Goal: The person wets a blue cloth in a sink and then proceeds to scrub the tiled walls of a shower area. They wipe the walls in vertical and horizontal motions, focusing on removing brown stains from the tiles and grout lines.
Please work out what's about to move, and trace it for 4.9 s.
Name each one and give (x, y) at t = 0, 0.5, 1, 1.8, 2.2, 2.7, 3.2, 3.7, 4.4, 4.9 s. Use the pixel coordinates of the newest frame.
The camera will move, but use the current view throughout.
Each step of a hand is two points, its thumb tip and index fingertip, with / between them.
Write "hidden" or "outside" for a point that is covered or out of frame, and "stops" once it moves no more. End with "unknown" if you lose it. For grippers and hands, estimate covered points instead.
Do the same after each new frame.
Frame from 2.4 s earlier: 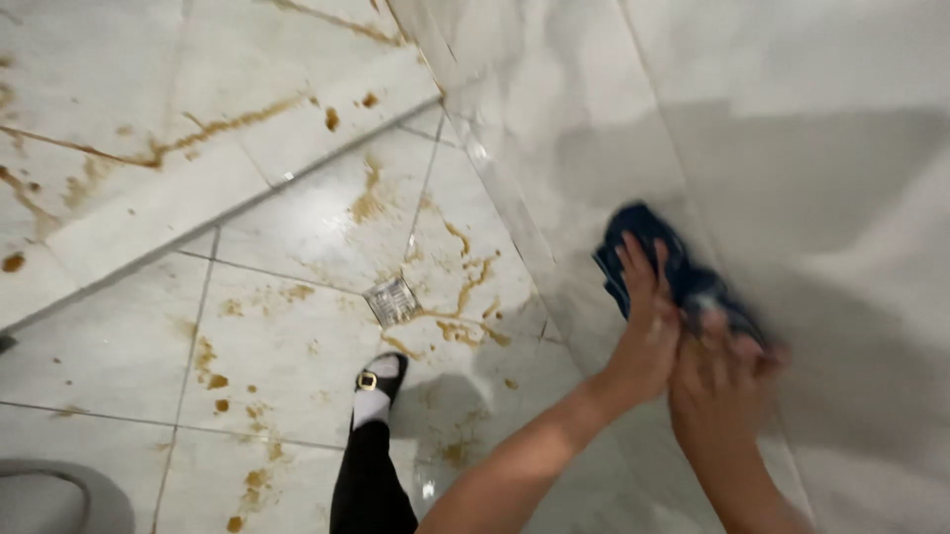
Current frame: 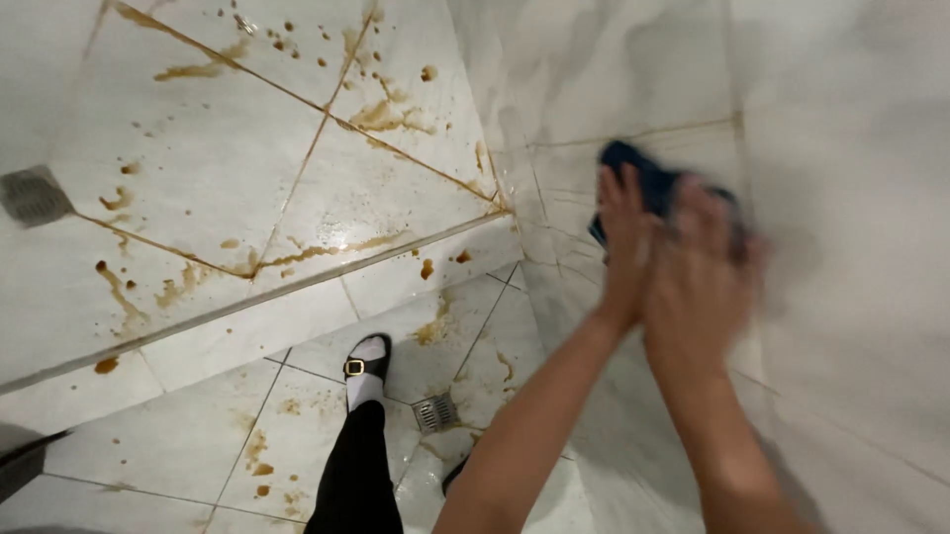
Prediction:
dark blue cloth: (662, 202) (616, 277) (586, 121) (532, 434) (517, 486) (589, 533) (642, 520) outside outside outside
left hand: (659, 221)/(630, 173) (639, 314)/(629, 282) (613, 166)/(606, 126) (486, 356)/(492, 272) (470, 481)/(461, 477) outside/(560, 521) outside/(535, 458) (729, 497)/(797, 448) outside outside
right hand: (685, 238)/(691, 198) (646, 297)/(634, 264) (603, 145)/(610, 107) (644, 493)/(597, 459) (625, 501)/(701, 406) (603, 513)/(601, 460) outside outside (867, 313)/outside (608, 85)/outside

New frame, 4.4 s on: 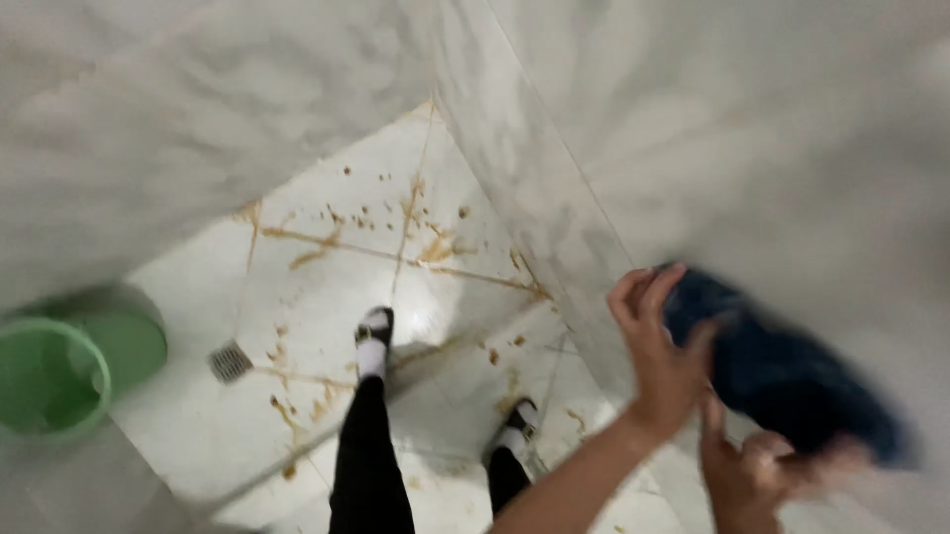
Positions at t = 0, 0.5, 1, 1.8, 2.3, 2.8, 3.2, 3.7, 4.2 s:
dark blue cloth: (779, 371) (560, 199) (628, 173) (533, 81) (523, 170) (432, 276) (364, 413) (110, 373) hidden
left hand: (716, 319)/(681, 279) (543, 197)/(529, 174) (602, 185)/(598, 138) (520, 92)/(492, 32) (490, 186)/(499, 184) (403, 247)/(438, 264) (376, 480)/(410, 443) unknown
right hand: (719, 387)/(801, 428) (576, 240)/(547, 201) (603, 195)/(605, 165) (535, 130)/(527, 110) (525, 179)/(521, 161) (479, 309)/(463, 276) (497, 402)/(508, 342) (364, 275)/(367, 261) unknown

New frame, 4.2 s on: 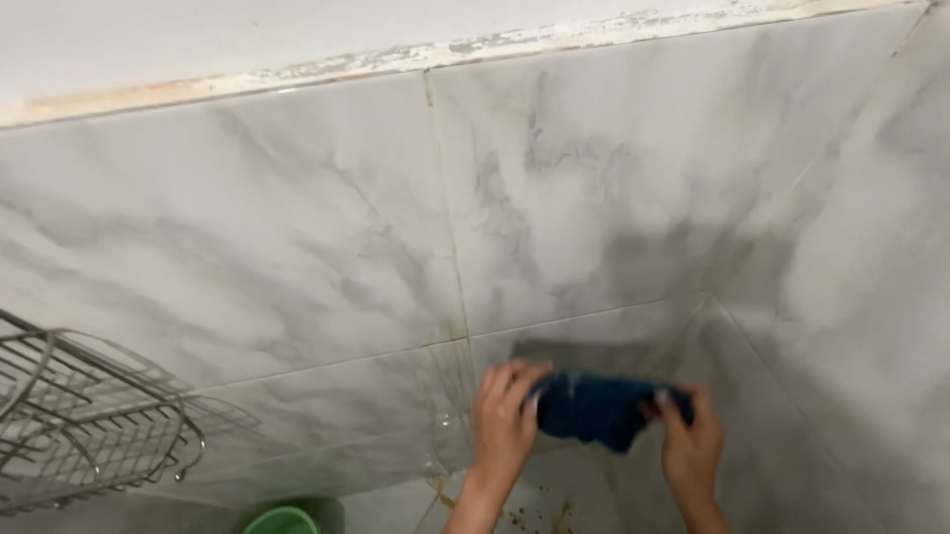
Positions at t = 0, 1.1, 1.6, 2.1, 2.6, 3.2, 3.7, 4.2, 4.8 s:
dark blue cloth: (601, 409) (640, 263) (585, 260) (669, 180) (512, 313) (459, 362) (306, 308) (370, 295) (324, 375)
left hand: (536, 397)/(550, 368) (618, 275)/(610, 253) (565, 264)/(540, 239) (621, 206)/(611, 168) (509, 320)/(463, 320) (459, 369)/(421, 363) (310, 312)/(245, 305) (369, 303)/(321, 278) (321, 371)/(276, 382)
right hand: (662, 399)/(662, 387) (641, 268)/(654, 234) (575, 261)/(600, 221) (670, 182)/(718, 131) (514, 311)/(502, 292) (469, 363)/(443, 354) (298, 306)/(271, 281) (345, 305)/(353, 267) (330, 380)/(295, 379)

